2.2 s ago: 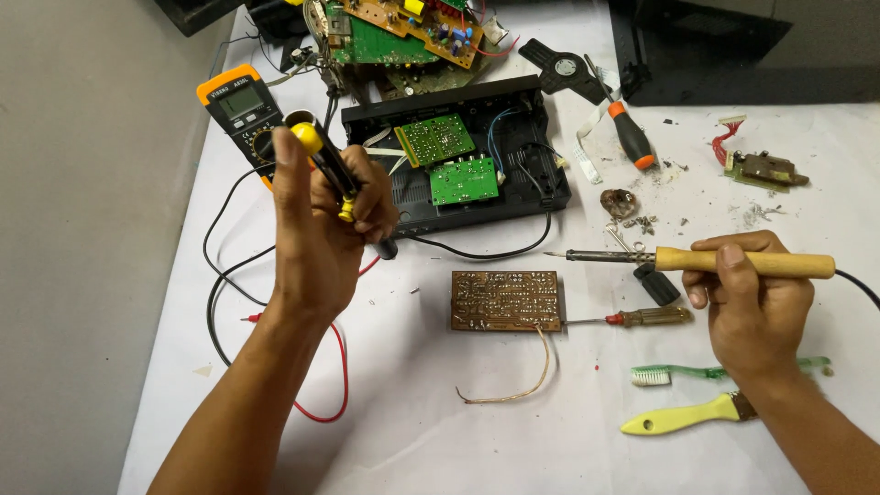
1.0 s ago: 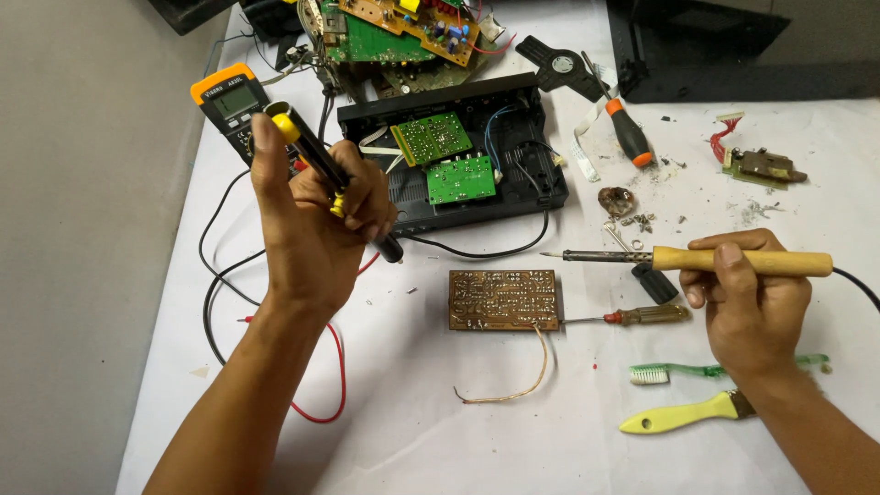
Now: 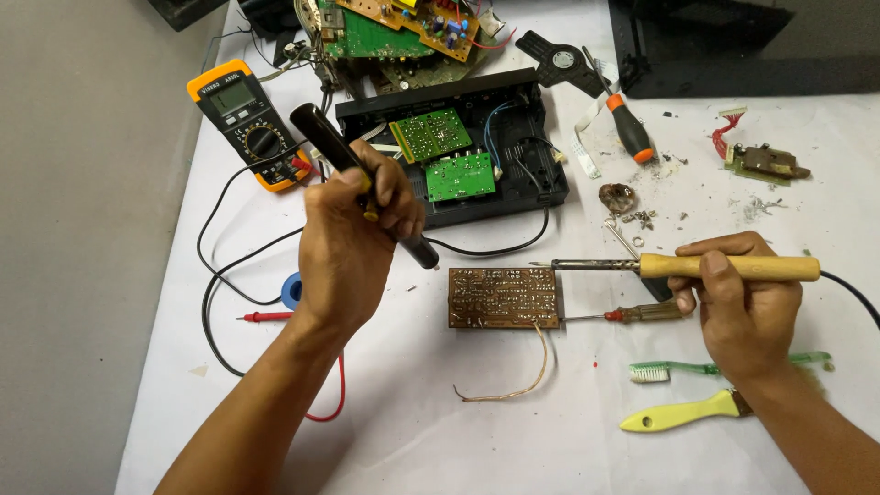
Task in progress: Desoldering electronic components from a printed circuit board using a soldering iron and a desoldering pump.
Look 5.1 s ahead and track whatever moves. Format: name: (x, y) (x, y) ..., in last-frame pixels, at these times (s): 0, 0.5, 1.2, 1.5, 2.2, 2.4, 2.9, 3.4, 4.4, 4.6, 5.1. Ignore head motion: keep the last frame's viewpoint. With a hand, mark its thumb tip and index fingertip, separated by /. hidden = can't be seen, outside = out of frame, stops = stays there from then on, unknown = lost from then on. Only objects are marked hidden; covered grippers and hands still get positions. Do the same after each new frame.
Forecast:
black and yellow desoldering pump: (369, 190) (378, 191) (371, 194) (378, 188) (361, 193) (372, 190) (361, 183) (393, 172) (436, 212) (404, 193) (378, 200)
wooden-handled soldering iron: (672, 265) (657, 274) (659, 270) (659, 268) (661, 267) (662, 268) (662, 267) (668, 263) stops
left hand: (355, 180)/(369, 192) (336, 157)/(382, 195) (362, 174)/(387, 185) (353, 157)/(387, 169) (302, 123)/(365, 197) (352, 154)/(377, 173) (313, 138)/(381, 151) (388, 175)/(420, 116) (460, 235)/(473, 196) (446, 222)/(443, 168) (323, 124)/(364, 153)
right hand: (710, 253)/(689, 260) (692, 261)/(671, 266) (694, 258)/(673, 263) (694, 258)/(673, 262) (696, 257)/(677, 261) (697, 257)/(676, 260) (695, 256)/(676, 260) (706, 251)/(682, 255) stops

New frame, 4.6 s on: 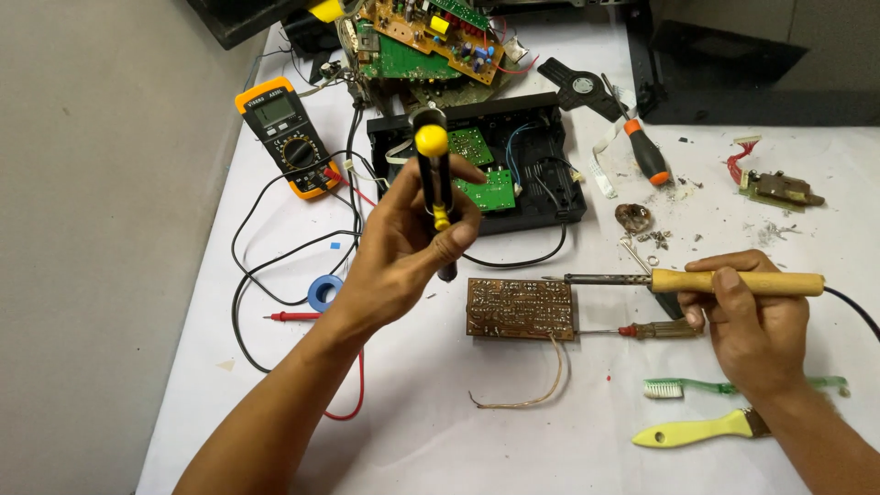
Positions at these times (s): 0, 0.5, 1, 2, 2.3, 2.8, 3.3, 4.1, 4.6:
black and yellow desoldering pump: (439, 201) (409, 208) (406, 205) (403, 206) (403, 206) (361, 193) (403, 207) (465, 240) (462, 235)
wooden-handled soldering iron: (683, 281) (682, 279) (683, 279) (682, 279) (682, 279) (681, 279) (680, 281) (667, 292) (666, 292)
left hand: (476, 229)/(474, 180) (363, 137)/(398, 164) (391, 161)/(399, 170) (390, 165)/(413, 173) (391, 167)/(413, 173) (288, 111)/(355, 207) (403, 193)/(408, 189) (460, 226)/(465, 233) (457, 221)/(465, 227)
right hand: (721, 269)/(696, 274) (722, 268)/(697, 273) (721, 269)/(697, 273) (721, 269)/(697, 273) (720, 269)/(695, 273) (718, 270)/(694, 274) (719, 271)/(694, 275) (701, 283)/(683, 282) (701, 284)/(681, 283)

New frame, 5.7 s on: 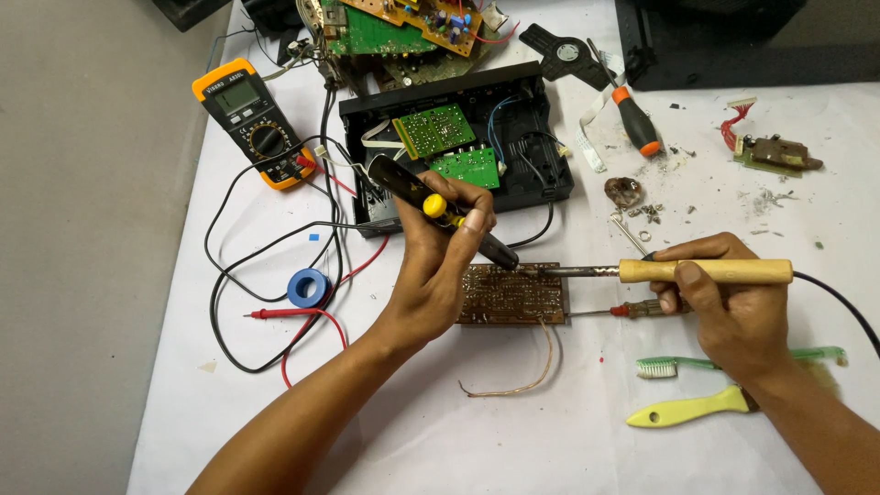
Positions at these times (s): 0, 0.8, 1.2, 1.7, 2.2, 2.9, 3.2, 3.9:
black and yellow desoldering pump: (448, 216) (422, 226) (426, 226) (437, 233) (443, 235) (442, 235) (443, 235) (452, 233)
left hand: (474, 215)/(453, 205) (454, 241)/(418, 196) (452, 241)/(420, 204) (459, 251)/(438, 215) (467, 255)/(447, 216) (465, 254)/(447, 215) (466, 255)/(448, 216) (474, 253)/(459, 214)

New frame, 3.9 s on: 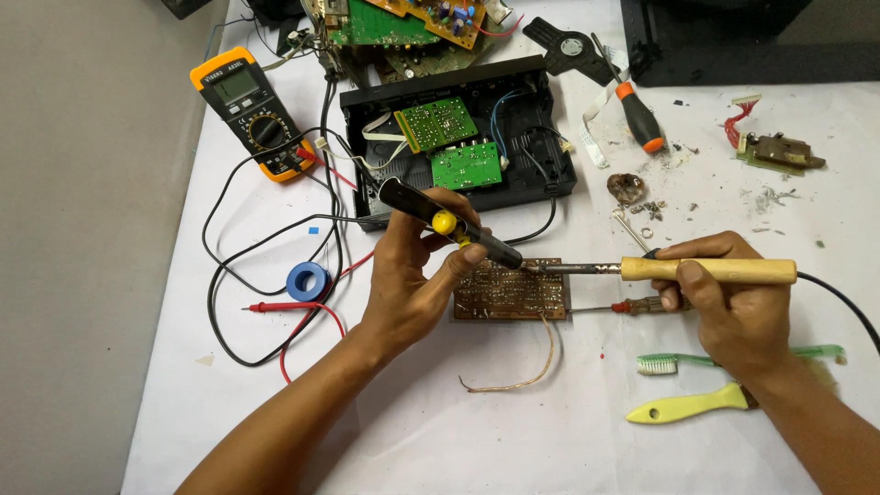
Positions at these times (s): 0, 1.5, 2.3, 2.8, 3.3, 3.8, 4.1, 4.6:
black and yellow desoldering pump: (455, 227) (465, 232) (435, 214) (409, 201) (358, 205) (373, 207) (386, 203) (423, 199)
wooden-handled soldering iron: (653, 269) (658, 264) (672, 259) (672, 258) (673, 257) (669, 257) (664, 257) (661, 257)
left hand: (477, 248)/(462, 208) (486, 251)/(474, 212) (454, 233)/(436, 197) (417, 208)/(401, 174) (276, 148)/(358, 220) (364, 197)/(380, 204) (366, 184)/(393, 188) (430, 195)/(422, 186)
right hand: (685, 261)/(669, 258) (690, 257)/(672, 255) (710, 252)/(694, 252) (710, 249)/(692, 250) (709, 248)/(691, 249) (707, 247)/(688, 250) (699, 249)/(683, 251) (693, 249)/(677, 251)

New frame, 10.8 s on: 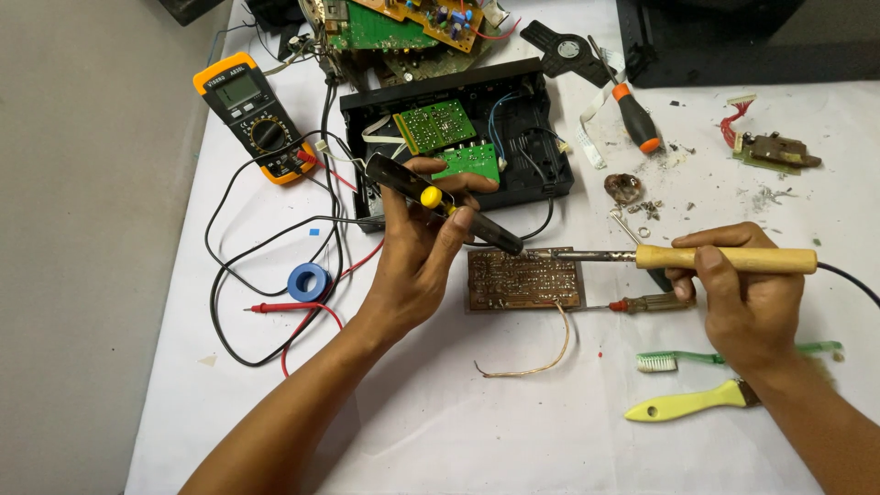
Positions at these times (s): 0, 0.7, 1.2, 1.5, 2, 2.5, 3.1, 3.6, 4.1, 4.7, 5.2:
black and yellow desoldering pump: (448, 206) (458, 211) (417, 196) (406, 202) (472, 274) (403, 228) (344, 231) (330, 209) (344, 178) (412, 199) (424, 207)
wooden-handled soldering iron: (668, 257) (670, 256) (676, 254) (684, 249) (689, 249) (687, 250) (684, 249) (678, 256) (674, 260) (657, 264) (652, 264)
brown circuit board with attached wire: (524, 278) (524, 278) (524, 278) (524, 278) (533, 273) (509, 288) stops
left hand: (460, 212)/(443, 179) (469, 215)/(453, 195) (424, 193)/(406, 162) (432, 227)/(422, 180) (506, 313)/(488, 273) (430, 224)/(414, 258) (340, 222)/(337, 195) (362, 217)/(320, 174) (369, 180)/(328, 113) (421, 211)/(399, 180) (434, 222)/(416, 191)
right hand: (704, 245)/(686, 250) (705, 245)/(689, 248) (715, 242)/(695, 246) (726, 239)/(706, 243) (731, 236)/(709, 244) (727, 238)/(705, 244) (725, 238)/(703, 243) (718, 245)/(696, 247) (714, 249)/(692, 252) (689, 255)/(672, 254) (679, 258)/(666, 255)

